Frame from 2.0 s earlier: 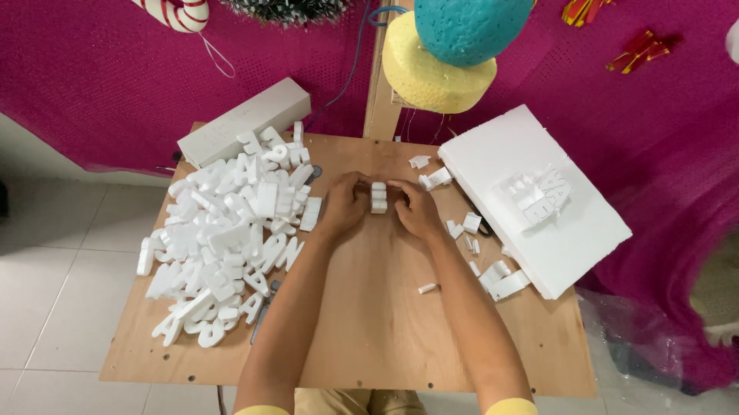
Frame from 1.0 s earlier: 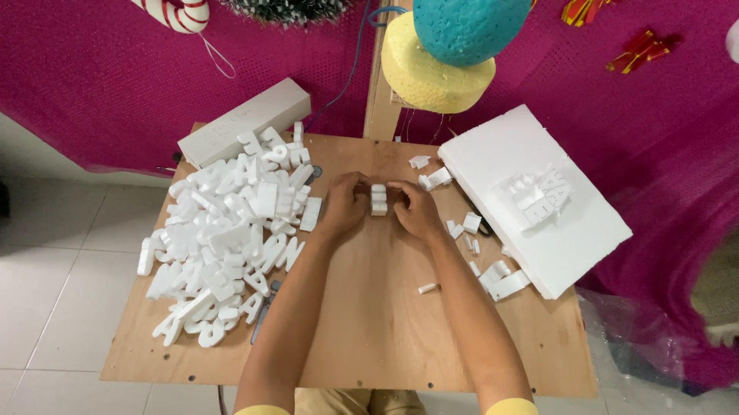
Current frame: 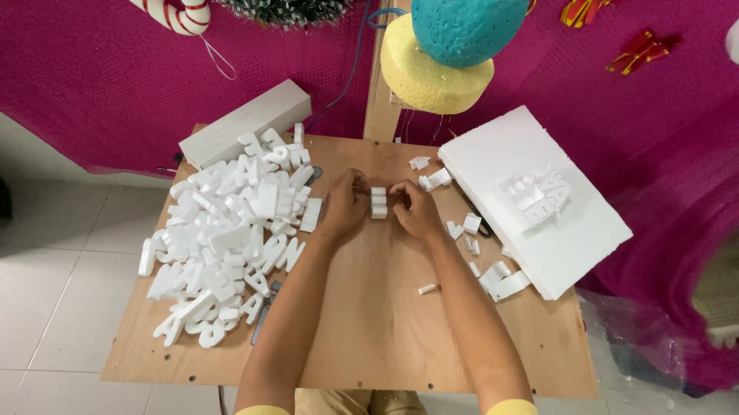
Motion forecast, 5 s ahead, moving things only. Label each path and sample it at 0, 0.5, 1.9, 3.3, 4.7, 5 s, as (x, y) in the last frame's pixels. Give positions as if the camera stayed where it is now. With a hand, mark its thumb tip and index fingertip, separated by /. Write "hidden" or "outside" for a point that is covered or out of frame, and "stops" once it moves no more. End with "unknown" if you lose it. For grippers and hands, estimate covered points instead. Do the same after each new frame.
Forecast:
left hand: (360, 193)/(365, 184) (361, 195)/(368, 189) (360, 196)/(371, 195) stops

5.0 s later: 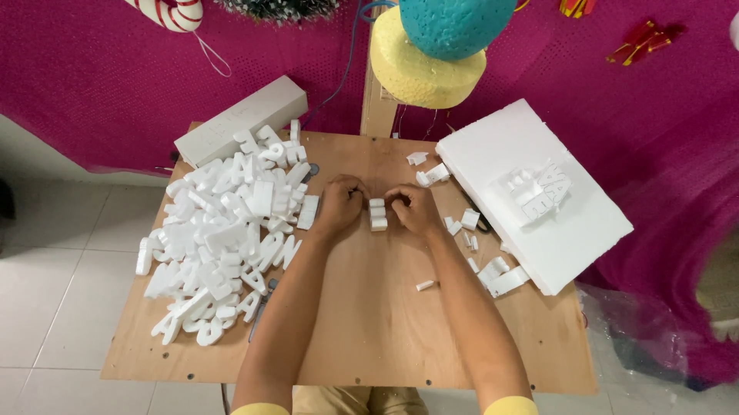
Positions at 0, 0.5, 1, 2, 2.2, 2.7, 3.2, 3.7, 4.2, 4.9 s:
small white foam letter: (378, 214) (378, 216) (378, 218) (379, 220) (385, 235) (385, 235) (385, 235) (400, 252) (311, 277) hidden
left hand: (357, 194)/(370, 197) (358, 193)/(370, 199) (359, 195)/(371, 198) (360, 197)/(371, 201) (363, 196)/(373, 201) (353, 190)/(364, 198) (414, 249)/(390, 192) (411, 250)/(397, 208) (323, 239)/(305, 216) (260, 283)/(244, 242)
right hand: (395, 200)/(384, 192) (396, 201)/(383, 196) (396, 203)/(383, 199) (397, 202)/(383, 202) (395, 203)/(381, 202) (405, 191)/(399, 183) (429, 204)/(430, 189) (443, 224)/(447, 209) (428, 230)/(428, 212) (456, 236)/(444, 219)

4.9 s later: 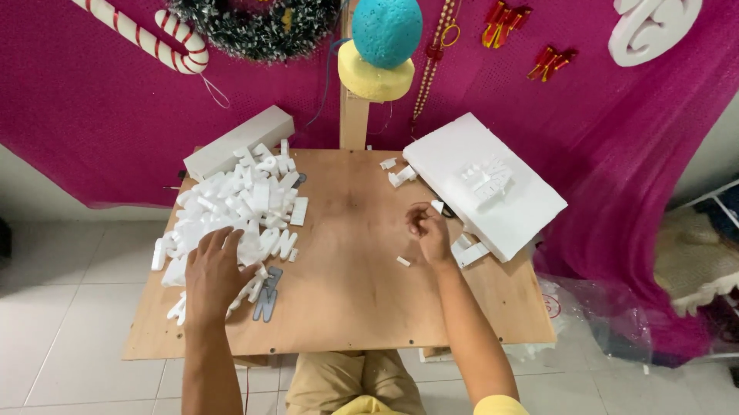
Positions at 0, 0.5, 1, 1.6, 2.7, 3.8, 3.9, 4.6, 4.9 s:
white foam block with traced letters and cutouts: (486, 183) (486, 183) (459, 169) (387, 214) (384, 222) (371, 237) stops
left hand: (254, 269)/(240, 234) (357, 288)/(361, 265) (347, 247)/(351, 237) (332, 232)/(334, 216) (329, 212)/(332, 203) (367, 275)/(363, 238) (367, 276)/(362, 236) (363, 267)/(359, 231) (360, 263)/(359, 228)
right hand: (420, 221)/(408, 209) (461, 199)/(498, 183) (445, 197)/(453, 180) (394, 244)/(392, 221) (377, 251)/(392, 241) (382, 265)/(380, 227) (384, 275)/(380, 227) (385, 266)/(380, 233) (385, 263)/(381, 231)

